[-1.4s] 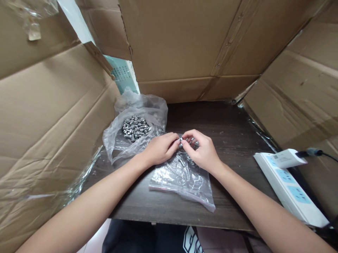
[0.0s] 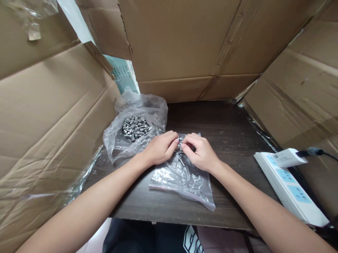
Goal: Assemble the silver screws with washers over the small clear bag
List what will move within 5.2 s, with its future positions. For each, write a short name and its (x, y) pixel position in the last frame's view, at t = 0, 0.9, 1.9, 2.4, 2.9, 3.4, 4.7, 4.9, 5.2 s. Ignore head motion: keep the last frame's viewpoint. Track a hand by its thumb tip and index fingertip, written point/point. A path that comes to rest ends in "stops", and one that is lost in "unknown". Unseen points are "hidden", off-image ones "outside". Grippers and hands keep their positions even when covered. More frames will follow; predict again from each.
left hand: (178, 140)/(174, 146) (178, 141)/(174, 146) (178, 141)/(175, 146) (178, 141)/(174, 146) (178, 141)/(173, 146) (179, 143)/(176, 146) (182, 147)/(182, 142) stops
right hand: (183, 144)/(187, 150) (180, 147)/(185, 154) (181, 148)/(186, 152) (181, 146)/(184, 148) (181, 147)/(184, 150) (183, 142)/(188, 147) (185, 141)/(186, 146) (185, 142)/(187, 147) (184, 141)/(184, 142)

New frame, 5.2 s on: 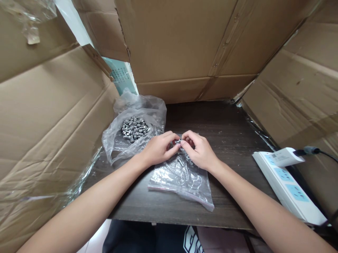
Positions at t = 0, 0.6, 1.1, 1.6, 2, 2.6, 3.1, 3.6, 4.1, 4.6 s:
right hand: (182, 142)/(182, 143) (180, 143)/(179, 139) (183, 140)/(180, 137) stops

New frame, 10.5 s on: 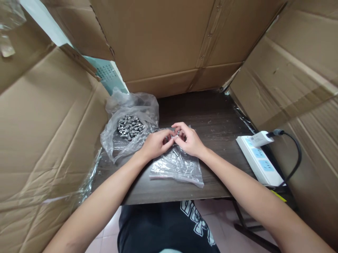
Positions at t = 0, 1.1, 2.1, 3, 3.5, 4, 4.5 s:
silver screw with washer: (175, 136) (170, 134) (174, 134) (174, 129) (172, 128) (172, 129) (176, 130)
left hand: (174, 139)/(175, 138) (169, 136)/(170, 134) (174, 133)/(176, 131) stops
right hand: (176, 138)/(172, 129) (175, 136)/(171, 128) (175, 131)/(171, 129) (176, 125)/(172, 125) (174, 128)/(173, 121) (172, 129)/(170, 124) (175, 131)/(174, 124)

